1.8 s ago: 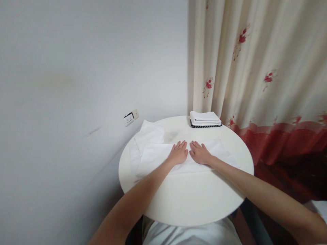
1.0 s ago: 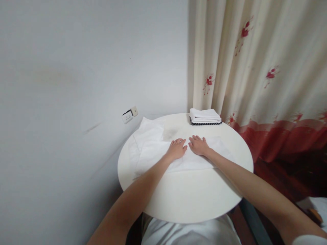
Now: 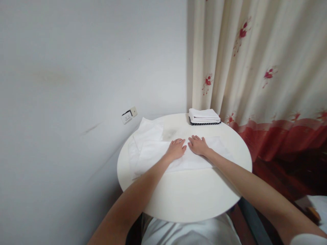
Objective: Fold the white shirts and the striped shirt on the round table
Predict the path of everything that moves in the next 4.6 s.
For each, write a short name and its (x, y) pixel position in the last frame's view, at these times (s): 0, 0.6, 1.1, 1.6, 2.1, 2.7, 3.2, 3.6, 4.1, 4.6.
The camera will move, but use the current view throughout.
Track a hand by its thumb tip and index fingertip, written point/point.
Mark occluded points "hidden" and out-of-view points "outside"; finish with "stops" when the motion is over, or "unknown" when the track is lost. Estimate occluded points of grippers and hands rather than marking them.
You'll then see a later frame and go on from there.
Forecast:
left hand: (185, 146)/(185, 140) (186, 146)/(185, 140) (185, 146)/(185, 141) (185, 146)/(185, 140) (193, 150)/(193, 141) (184, 149)/(182, 141) (147, 148)/(145, 141) (173, 156)/(174, 149) (150, 160)/(149, 150) (148, 146)/(145, 146)
right hand: (189, 143)/(189, 139) (192, 142)/(191, 138) (203, 139)/(201, 139) (202, 137)/(202, 138) (202, 137)/(202, 134) (188, 147)/(188, 141) (210, 141)/(211, 135) (183, 154)/(182, 147) stops

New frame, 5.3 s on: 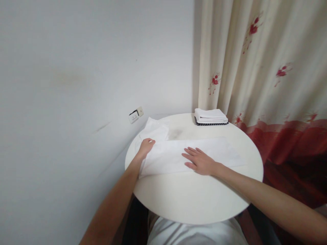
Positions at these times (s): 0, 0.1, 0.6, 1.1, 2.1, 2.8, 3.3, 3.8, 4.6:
white shirt: (190, 156) (190, 157) (190, 159) (190, 158) (188, 128) (190, 151) stops
left hand: (154, 141)/(154, 143) (153, 142)/(154, 143) (154, 147)/(154, 147) (155, 150)/(154, 150) (151, 126)/(150, 126) (152, 165)/(153, 163) (150, 165)/(152, 165) (151, 159)/(151, 159) (151, 160)/(154, 160)
right hand: (186, 165)/(182, 155) (185, 167)/(182, 155) (188, 176)/(181, 160) (212, 140)/(209, 138) (222, 122)/(221, 122) (238, 161)/(224, 157) (238, 162)/(226, 157) (238, 153)/(235, 154) (229, 153)/(227, 155)

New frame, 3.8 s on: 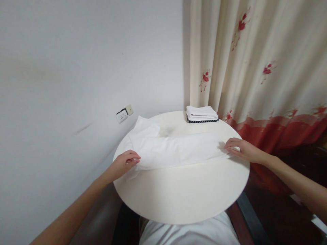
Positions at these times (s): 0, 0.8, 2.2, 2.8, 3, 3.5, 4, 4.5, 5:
white shirt: (181, 150) (180, 151) (181, 151) (182, 142) (183, 138) (181, 156) (182, 155) (183, 154) (183, 152)
left hand: (139, 160)/(140, 160) (140, 161)/(144, 161) (138, 172)/(144, 161) (135, 141)/(136, 141) (129, 125)/(128, 124) (143, 147)/(142, 147) (187, 149)/(187, 142) (183, 148)/(182, 140) (185, 150)/(183, 142)
right hand: (228, 150)/(225, 151) (219, 150)/(217, 152) (222, 161)/(215, 152) (231, 136)/(226, 135) (235, 118)/(232, 116) (211, 135)/(209, 134) (197, 142)/(192, 137) (192, 143)/(191, 136) (208, 134)/(208, 131)

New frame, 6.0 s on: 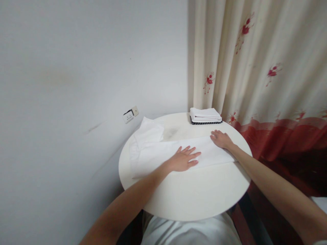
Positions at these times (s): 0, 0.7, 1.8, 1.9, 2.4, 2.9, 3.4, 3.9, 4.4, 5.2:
right hand: (212, 136)/(211, 134) (212, 136)/(211, 135) (212, 136)/(211, 135) (212, 136)/(211, 135) (212, 136)/(211, 135) (212, 136)/(212, 135) (215, 131)/(214, 125) (194, 151)/(193, 142) (228, 138)/(230, 134) (221, 138)/(215, 134)

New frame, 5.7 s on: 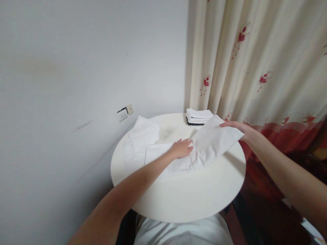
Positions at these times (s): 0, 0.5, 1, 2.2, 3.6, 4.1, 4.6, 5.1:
white shirt: (192, 152) (195, 152) (195, 151) (177, 160) (173, 161) (171, 162) stops
left hand: (193, 149)/(192, 143) (204, 160)/(199, 150) (210, 164)/(198, 149) (159, 145)/(165, 149) (155, 162)/(157, 161) (151, 165)/(155, 158) (149, 165)/(153, 155) (171, 163)/(170, 153)

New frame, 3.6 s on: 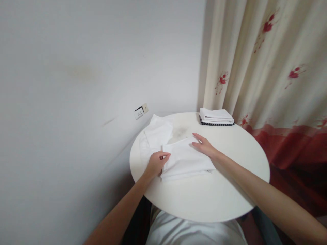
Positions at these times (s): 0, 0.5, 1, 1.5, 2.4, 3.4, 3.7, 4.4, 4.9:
left hand: (169, 157)/(171, 157) (165, 160)/(168, 153) (163, 159)/(167, 151) (184, 160)/(183, 150) (181, 148)/(183, 144) (199, 154)/(200, 146) (199, 154)/(200, 146) (202, 160)/(205, 152) (184, 154)/(185, 147)
right hand: (193, 144)/(193, 134) (191, 148)/(191, 136) (190, 151)/(190, 138) (191, 151)/(191, 138) (196, 177)/(188, 168) (212, 142)/(210, 138) (214, 174)/(205, 156) (222, 174)/(203, 161) (223, 161)/(213, 157)

